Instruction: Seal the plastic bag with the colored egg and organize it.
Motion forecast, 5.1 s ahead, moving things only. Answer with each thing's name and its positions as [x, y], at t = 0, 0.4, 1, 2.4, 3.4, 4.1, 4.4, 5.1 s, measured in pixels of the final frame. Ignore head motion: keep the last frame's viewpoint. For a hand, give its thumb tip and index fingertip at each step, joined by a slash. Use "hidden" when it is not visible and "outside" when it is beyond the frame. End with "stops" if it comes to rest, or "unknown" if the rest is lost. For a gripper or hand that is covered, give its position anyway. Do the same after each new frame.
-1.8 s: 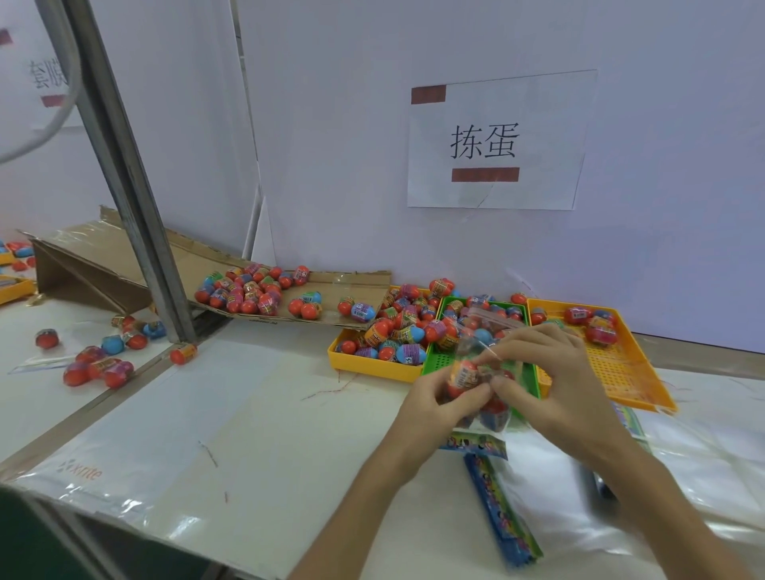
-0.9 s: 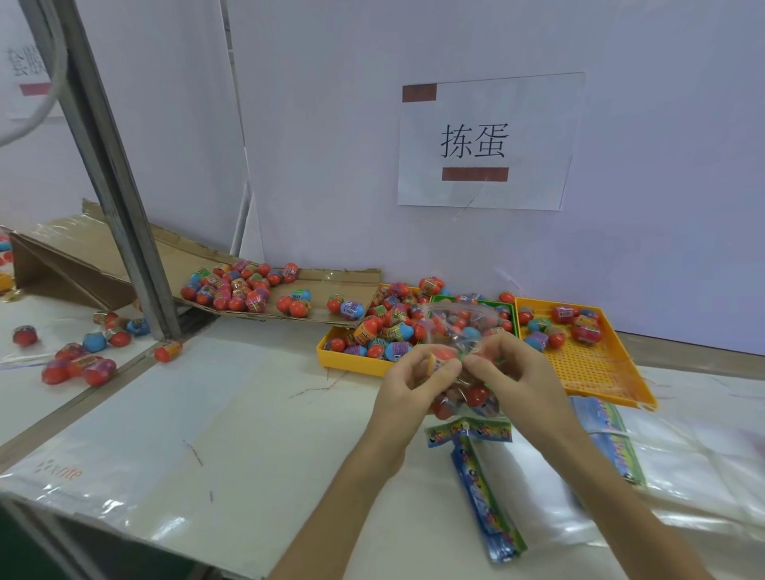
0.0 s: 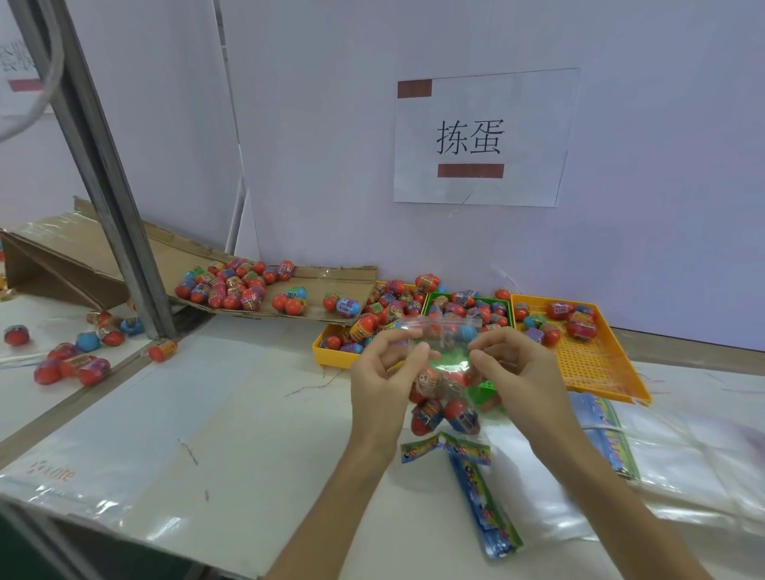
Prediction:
clear plastic bag filled with colored eggs: [442, 392] [448, 394] [454, 407] [470, 441] [429, 413] [396, 404] [399, 402] [421, 404]
thin clear adhesive backing strip: hidden hidden hidden hidden [491, 336] [536, 335] hidden hidden
left hand: [423, 343]/[424, 333] [399, 340]/[415, 338] [422, 349]/[428, 340] [448, 364]/[461, 372] [392, 341]/[408, 351] [351, 342]/[367, 345] [354, 341]/[371, 344] [387, 333]/[406, 344]
right hand: [471, 354]/[471, 351] [475, 351]/[486, 337] [475, 369]/[476, 356] [453, 364]/[453, 368] [523, 324]/[522, 331] [542, 270]/[537, 283] [574, 303]/[569, 311] [432, 365]/[450, 362]

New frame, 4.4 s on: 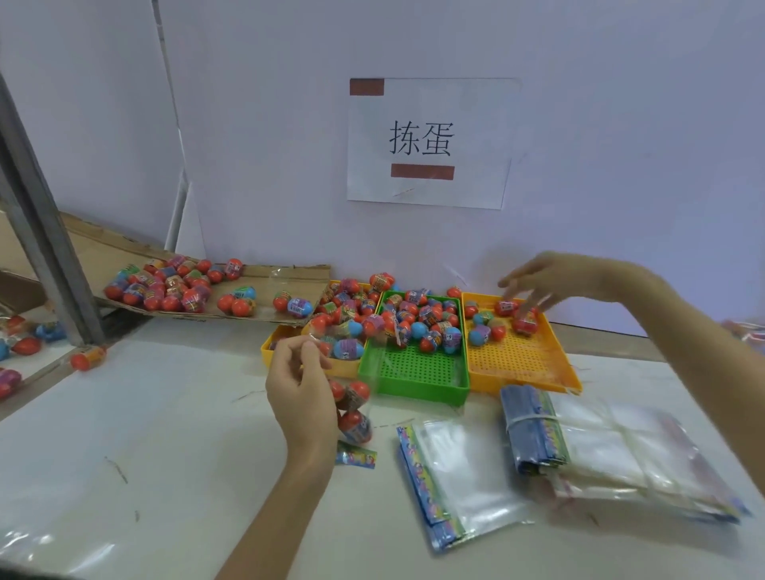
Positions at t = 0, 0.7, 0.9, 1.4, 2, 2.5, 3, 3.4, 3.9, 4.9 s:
clear plastic bag filled with colored eggs: [350, 404] [371, 405] [373, 413] [404, 395] [400, 383] [413, 387] [404, 390] [404, 390] [404, 397] [398, 411]
left hand: [304, 343]/[321, 346] [337, 334]/[356, 345] [334, 333]/[360, 351] [380, 357]/[392, 361] [355, 344]/[363, 342] [379, 352]/[388, 349] [372, 353]/[388, 352] [377, 351]/[388, 350] [370, 357]/[381, 356] [373, 368]/[362, 377]
right hand: [517, 301]/[513, 308] [383, 366]/[401, 361] [395, 372]/[405, 381] [434, 333]/[421, 336] [424, 346]/[418, 352] [434, 342]/[425, 343] [421, 349]/[416, 354] [426, 357]/[423, 353] [428, 362]/[423, 361] [440, 382]/[440, 390]

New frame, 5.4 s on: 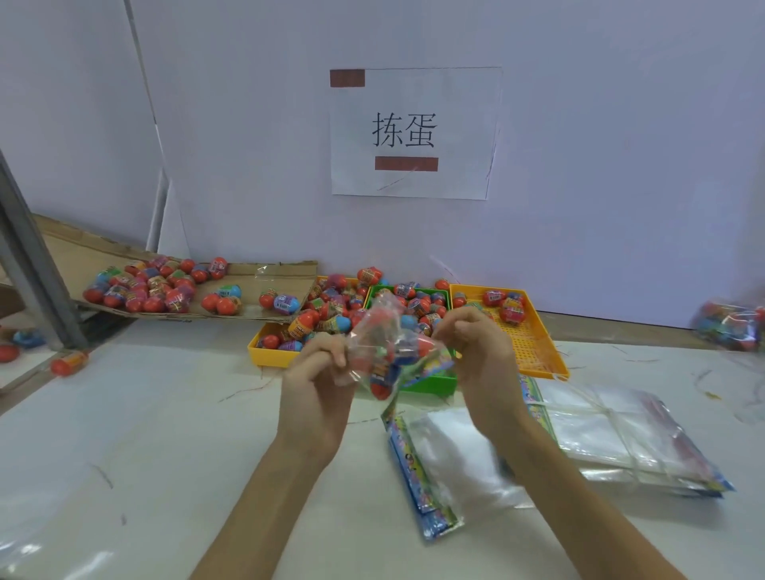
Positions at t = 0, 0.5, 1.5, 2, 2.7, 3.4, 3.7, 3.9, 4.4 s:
clear plastic bag filled with colored eggs: [392, 355] [400, 365] [412, 359] [399, 347] [398, 354] [410, 353] [391, 353] [406, 350] [425, 344]
left hand: [348, 366]/[340, 370] [354, 361]/[366, 371] [402, 350]/[405, 332] [393, 353]/[395, 343] [401, 363]/[408, 346] [405, 363]/[409, 339] [391, 355]/[387, 329] [409, 361]/[406, 337] [390, 350]/[378, 318]
right hand: [451, 334]/[439, 337] [407, 335]/[405, 355] [427, 322]/[402, 324] [419, 327]/[432, 311] [416, 334]/[412, 301] [438, 325]/[429, 305] [388, 349]/[387, 315] [394, 349]/[391, 319] [444, 319]/[412, 334]

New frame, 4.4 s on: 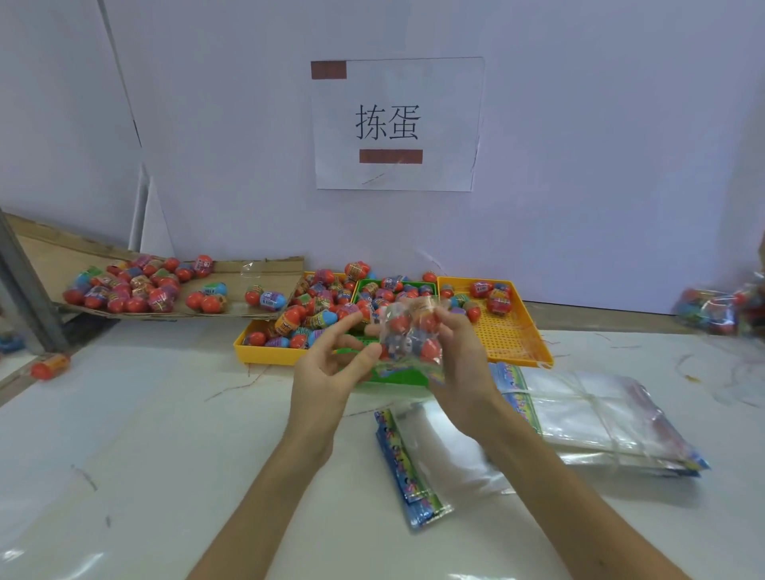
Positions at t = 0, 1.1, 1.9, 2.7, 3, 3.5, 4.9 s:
clear plastic bag filled with colored eggs: [410, 336] [382, 360] [383, 357] [403, 364] [403, 361] [397, 371] [399, 394]
left hand: [374, 343]/[363, 311] [363, 328]/[379, 326] [342, 330]/[353, 326] [364, 340]/[374, 340] [364, 339]/[373, 338] [387, 355]/[388, 336] [389, 357]/[386, 352]
right hand: [429, 311]/[396, 326] [402, 333]/[387, 343] [410, 321]/[404, 325] [417, 310]/[416, 322] [426, 307]/[420, 324] [410, 318]/[406, 330] [390, 353]/[388, 357]

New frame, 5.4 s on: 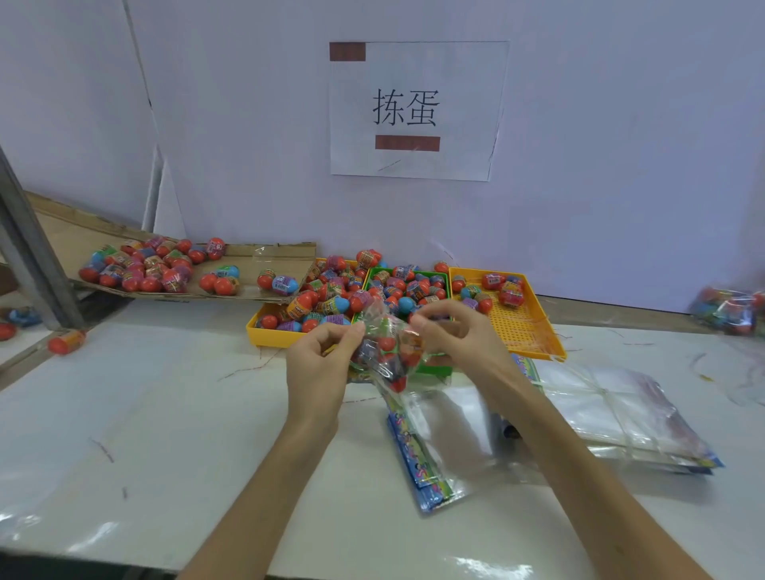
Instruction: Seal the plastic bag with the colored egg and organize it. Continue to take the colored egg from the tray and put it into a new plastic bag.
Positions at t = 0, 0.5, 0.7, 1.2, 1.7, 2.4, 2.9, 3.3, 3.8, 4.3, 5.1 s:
clear plastic bag filled with colored eggs: [387, 349] [376, 340] [383, 338] [384, 335] [387, 337] [402, 345] [417, 340] [519, 332] [733, 308] stops
empty clear plastic bag with colorful header: [442, 439] [442, 439] [442, 439] [442, 439] [442, 439] [442, 439] [442, 439] [442, 439] [442, 439] [441, 435] [399, 348]
left hand: [359, 324]/[366, 337] [337, 316]/[348, 334] [342, 318]/[352, 325] [361, 322]/[362, 335] [368, 322]/[381, 324] [366, 323]/[378, 351] [376, 327]/[401, 337] [438, 409]/[432, 415] [435, 403]/[443, 381] [426, 405]/[425, 398] [371, 314]/[375, 305]
right hand: [410, 318]/[409, 318] [399, 331]/[398, 360] [406, 320]/[416, 346] [419, 314]/[415, 342] [416, 308]/[408, 342] [430, 326]/[428, 311] [446, 305]/[448, 302] [553, 303]/[542, 299] [596, 254]/[576, 252] [441, 322]/[429, 335] [451, 326]/[454, 330]

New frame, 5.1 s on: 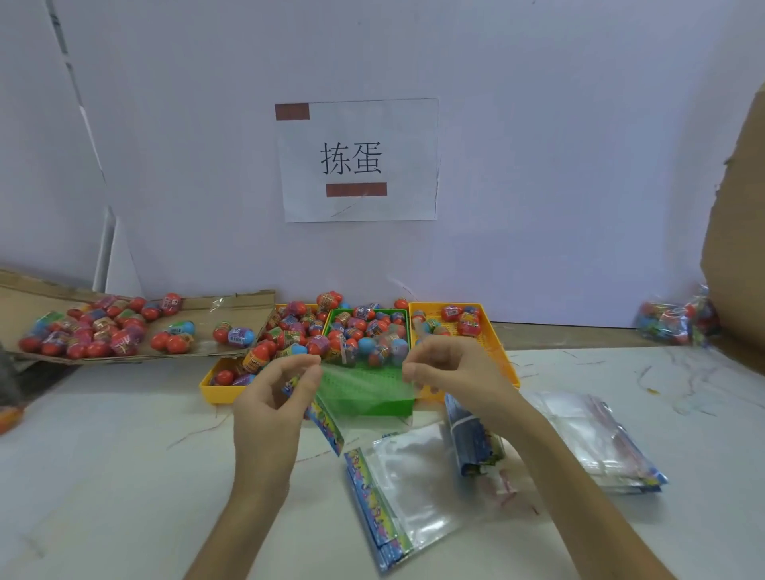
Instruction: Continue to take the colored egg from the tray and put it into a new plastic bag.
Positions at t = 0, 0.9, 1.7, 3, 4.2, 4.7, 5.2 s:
empty clear plastic bag with colorful header: [353, 395] [321, 427] [350, 405] [360, 397] [290, 439] [294, 440] [317, 434]
left hand: [318, 364]/[320, 356] [375, 403]/[365, 438] [361, 420]/[359, 454] [363, 422]/[362, 452] [271, 422]/[282, 375] [280, 415]/[301, 409] [315, 422]/[335, 389]
right hand: [401, 368]/[404, 372] [364, 401]/[364, 406] [383, 394]/[391, 392] [391, 391]/[381, 374] [334, 464]/[337, 449] [322, 429]/[340, 402] [329, 417]/[356, 382]

